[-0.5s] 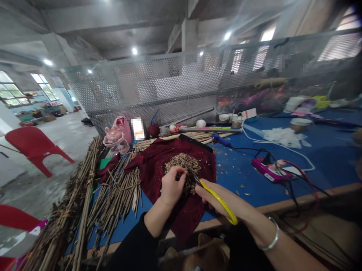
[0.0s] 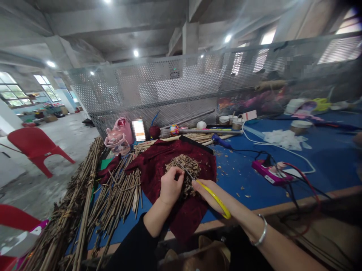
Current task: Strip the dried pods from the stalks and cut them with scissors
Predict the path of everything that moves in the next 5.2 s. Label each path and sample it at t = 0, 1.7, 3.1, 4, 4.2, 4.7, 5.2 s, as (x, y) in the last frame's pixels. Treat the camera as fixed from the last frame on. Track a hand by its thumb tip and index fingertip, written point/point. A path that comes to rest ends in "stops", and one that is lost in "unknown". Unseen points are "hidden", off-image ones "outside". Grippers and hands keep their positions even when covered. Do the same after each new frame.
scissors with red and yellow handles: (200, 184) hidden (200, 196) (207, 199) (207, 199) (205, 195) (204, 199)
left hand: (181, 173)/(182, 174) (180, 194)/(173, 182) (178, 191)/(179, 185) (176, 176)/(174, 175) (175, 176)/(172, 175) (181, 180)/(177, 177) (176, 178)/(174, 178)

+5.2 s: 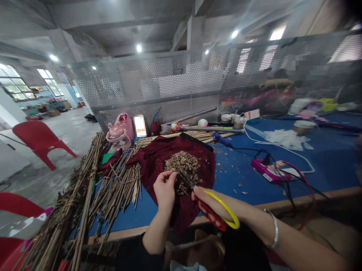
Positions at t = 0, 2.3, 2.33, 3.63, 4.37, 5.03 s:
scissors with red and yellow handles: (201, 193) (207, 182) (207, 182) (204, 180) (200, 184) (198, 183)
left hand: (175, 173)/(173, 173) (178, 163)/(174, 158) (179, 163)/(174, 159) (179, 166)/(178, 160) (182, 165)/(183, 165) (183, 167)/(185, 168)

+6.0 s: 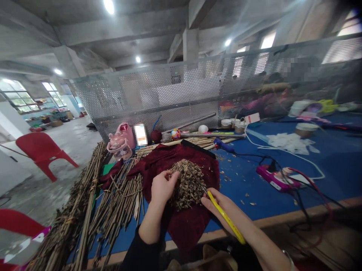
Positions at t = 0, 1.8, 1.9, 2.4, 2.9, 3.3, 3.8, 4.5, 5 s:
scissors with red and yellow handles: (210, 195) (211, 193) (213, 193) (210, 192) (211, 194) (217, 203) (215, 225) (209, 211) (202, 206)
left hand: (176, 173)/(173, 175) (169, 172)/(171, 173) (171, 171)/(173, 171) (169, 170)/(169, 161) (163, 193)/(165, 193) (167, 185)/(168, 178) (175, 192)/(170, 186) (185, 188)/(173, 178) (183, 186)/(173, 184)
right hand: (201, 198)/(206, 202) (206, 196)/(208, 203) (210, 194)/(208, 201) (206, 194)/(209, 204) (205, 198)/(207, 205) (213, 205)/(209, 210) (214, 230)/(217, 247) (202, 215)/(208, 226) (191, 208)/(204, 219)

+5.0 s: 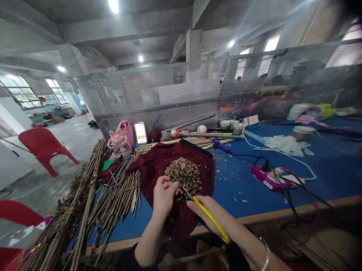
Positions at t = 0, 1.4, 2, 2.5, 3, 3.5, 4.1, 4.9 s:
scissors with red and yellow handles: (196, 200) (218, 199) (205, 207) (198, 198) (213, 203) (211, 207) stops
left hand: (179, 182)/(169, 181) (192, 198)/(195, 189) (177, 175)/(174, 170) (179, 180)/(177, 180) (176, 177)/(172, 168) (167, 171)/(169, 168) (188, 165)/(186, 165) (180, 163)/(181, 165)
right hand: (185, 202)/(197, 212) (220, 193)/(210, 200) (203, 198)/(198, 213) (192, 186)/(190, 203) (216, 194)/(204, 204) (213, 198)/(202, 208) (218, 199)/(204, 208) (213, 200)/(202, 211)

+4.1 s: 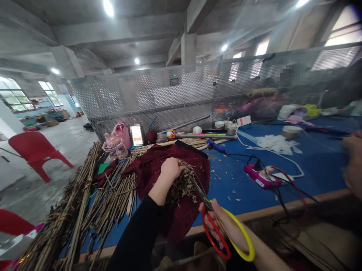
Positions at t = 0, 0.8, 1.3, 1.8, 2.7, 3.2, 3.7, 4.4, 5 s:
scissors with red and yellow handles: (208, 206) (206, 207) (195, 201) (192, 196) (199, 200) (193, 195) (192, 195) (190, 194) (202, 194)
left hand: (184, 166)/(181, 166) (176, 164)/(176, 166) (173, 172)/(170, 172) (174, 179)/(173, 180) (168, 177)/(170, 177) (170, 181)/(173, 180) (170, 174)/(168, 174) (176, 179)/(176, 179) (177, 181)/(175, 173)
right hand: (212, 198)/(199, 208) (207, 200)/(197, 211) (193, 190)/(187, 206) (185, 186)/(184, 201) (187, 205)/(196, 205) (183, 198)/(192, 203) unknown

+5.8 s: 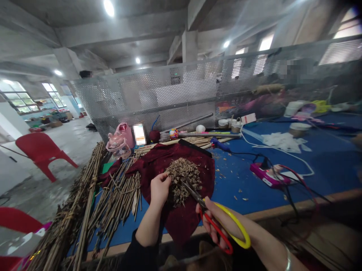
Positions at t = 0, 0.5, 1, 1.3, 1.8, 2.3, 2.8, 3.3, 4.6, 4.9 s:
scissors with red and yellow handles: (204, 205) (196, 196) (193, 194) (195, 194) (198, 199) (194, 194) (194, 195) (221, 189) (203, 195) (198, 193)
left hand: (172, 177)/(173, 175) (179, 181)/(176, 178) (178, 180)/(175, 177) (176, 179)/(175, 177) (176, 178)/(176, 176) (174, 180)/(174, 183) (172, 179)/(173, 180) (185, 196)/(184, 192) (181, 178)/(183, 178) (178, 178)/(180, 177)
right hand: (202, 195)/(197, 211) (190, 183)/(190, 203) (185, 185)/(188, 200) (189, 185)/(190, 201) (193, 185)/(190, 206) (188, 183)/(187, 200) (188, 190)/(193, 204) (227, 182)/(211, 193) (197, 183)/(195, 200) (194, 183)/(194, 199)

